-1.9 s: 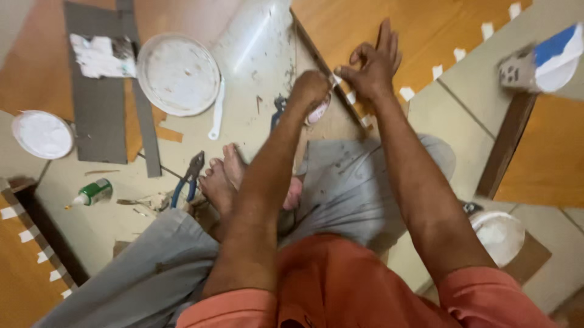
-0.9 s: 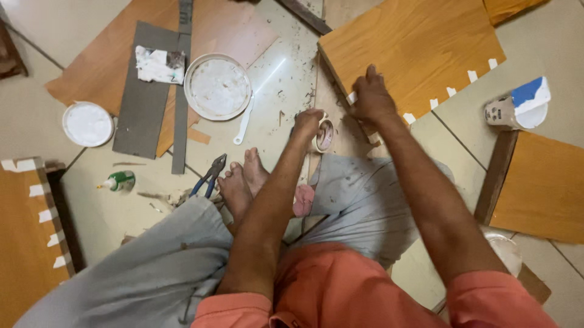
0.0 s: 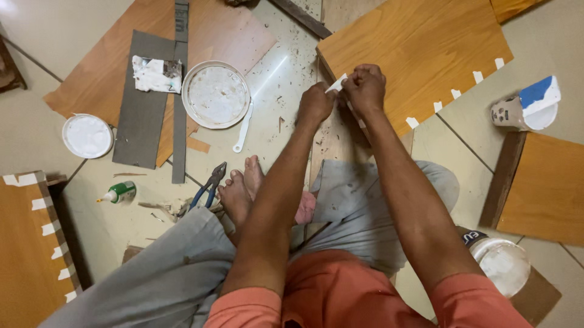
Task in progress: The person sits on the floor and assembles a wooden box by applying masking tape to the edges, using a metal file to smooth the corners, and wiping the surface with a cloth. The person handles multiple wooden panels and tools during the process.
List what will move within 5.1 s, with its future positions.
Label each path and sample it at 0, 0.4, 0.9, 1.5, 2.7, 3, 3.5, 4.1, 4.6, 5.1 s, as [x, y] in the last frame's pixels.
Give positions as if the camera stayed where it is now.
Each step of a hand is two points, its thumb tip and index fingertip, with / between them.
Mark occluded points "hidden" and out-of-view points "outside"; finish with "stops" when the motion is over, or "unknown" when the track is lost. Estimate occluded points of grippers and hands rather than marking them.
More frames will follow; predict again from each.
masking tape roll: [332, 115] [325, 113] [317, 110] [319, 110] hidden hidden [310, 96] [302, 98] [259, 44] [259, 44]
wooden panel with tape tabs on two edges: [415, 53] [415, 53] [415, 53] [415, 53] [415, 53] [415, 53] [415, 53] [415, 53] [445, 46] [450, 73]
left hand: [337, 90]/[330, 91] [332, 89]/[324, 93] [332, 87]/[325, 96] [334, 83]/[339, 90] [327, 68]/[319, 66] [326, 68]/[321, 77] [321, 70]/[324, 81] [303, 76]/[308, 79] [332, 34]/[324, 23] [333, 58]/[326, 51]
right hand: [342, 80]/[348, 81] [340, 80]/[348, 80] [338, 81]/[357, 72] [332, 89]/[350, 72] [333, 56]/[339, 60] [329, 57]/[341, 60] [326, 63]/[350, 49] [323, 68]/[343, 52] [407, 104]/[416, 102] [429, 112]/[423, 107]

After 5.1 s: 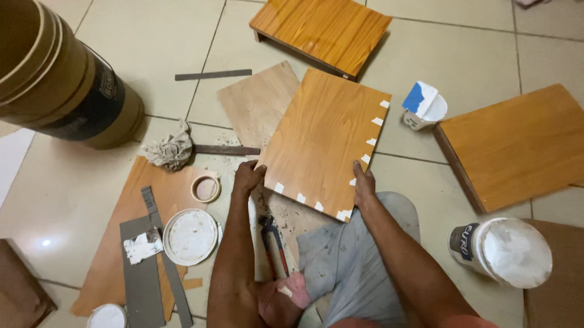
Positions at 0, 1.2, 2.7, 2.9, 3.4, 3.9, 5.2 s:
wooden panel with tape tabs on two edges: [324, 142] [304, 137] [309, 141] [308, 140] [301, 144] stops
left hand: [266, 165]/[261, 163] [269, 199]/[258, 195] [289, 200]/[279, 194] [291, 204]/[277, 195] [281, 206]/[270, 200] [266, 206]/[258, 202] [264, 221]/[248, 220]
right hand: [358, 159]/[354, 156] [338, 149]/[349, 136] [302, 185]/[304, 143] [312, 191]/[310, 149] [414, 243]/[424, 225] [427, 276]/[446, 267] [430, 288]/[447, 277]

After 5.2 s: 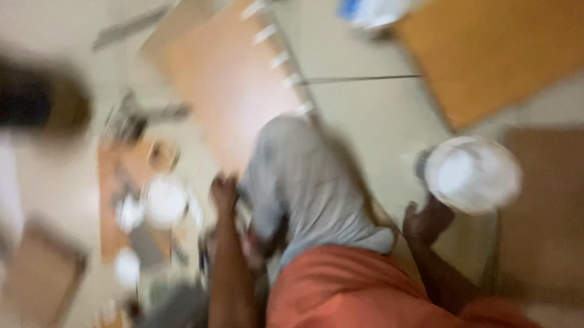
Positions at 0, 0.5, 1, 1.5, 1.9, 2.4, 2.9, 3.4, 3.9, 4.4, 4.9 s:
long flat metal file: [160, 115] [160, 115] [160, 115] [160, 115] [172, 119] [150, 127] [106, 131] [84, 140] [136, 151] [166, 118] [161, 96]
left hand: [233, 171]/[222, 171] [243, 169]/[235, 164] [247, 162]/[249, 163] [218, 155]/[209, 150] [178, 122]/[175, 117] [157, 131]/[154, 129] [138, 133]/[135, 134] [110, 146]/[112, 140] [149, 158]/[142, 151] [183, 133]/[174, 122] [175, 110]/[172, 102]
right hand: [410, 206]/[430, 193] [416, 197]/[431, 185] [259, 140]/[249, 124] [219, 124]/[206, 92] [218, 126]/[205, 93] [185, 140]/[174, 108] [173, 140]/[170, 131] [174, 131]/[177, 132] [191, 136]/[200, 134] [205, 125]/[194, 97] [212, 116]/[197, 96]

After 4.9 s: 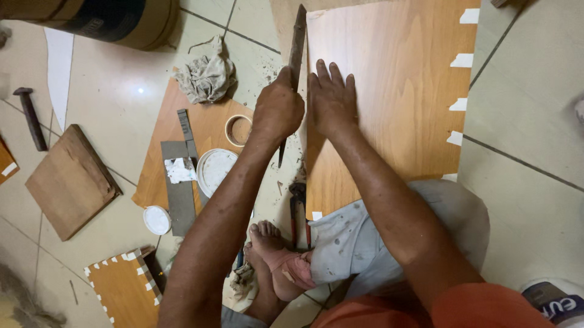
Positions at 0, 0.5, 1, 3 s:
long flat metal file: [293, 80] [302, 75] [300, 68] [302, 76]
left hand: [291, 93]/[289, 77] [307, 102]/[291, 70] [304, 76]/[292, 61] [305, 90]/[298, 75]
right hand: [321, 107]/[314, 74] [318, 99]/[313, 78] [315, 86]/[313, 65] [320, 37]/[329, 8]

